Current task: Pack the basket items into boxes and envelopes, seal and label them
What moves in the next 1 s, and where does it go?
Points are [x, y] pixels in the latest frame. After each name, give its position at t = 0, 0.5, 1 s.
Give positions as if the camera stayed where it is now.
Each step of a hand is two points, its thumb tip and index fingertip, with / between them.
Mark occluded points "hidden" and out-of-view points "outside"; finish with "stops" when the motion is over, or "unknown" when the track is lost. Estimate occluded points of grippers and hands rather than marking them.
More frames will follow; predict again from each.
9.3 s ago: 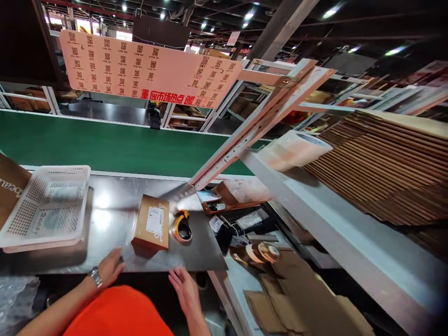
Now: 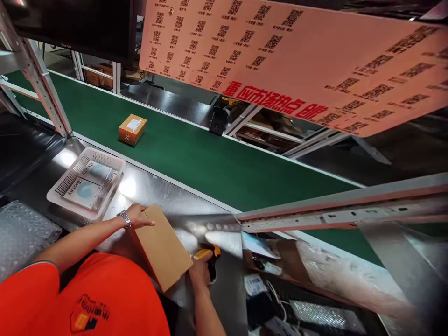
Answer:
larger brown cardboard box: [161, 246] [151, 248] [150, 247]
yellow tape dispenser: [206, 261] [171, 249] [176, 254]
left hand: [154, 226]/[150, 219] [154, 227]/[150, 221] [153, 207]/[150, 208]
right hand: [191, 249]/[207, 250] [190, 251]/[181, 247] [190, 255]/[181, 250]

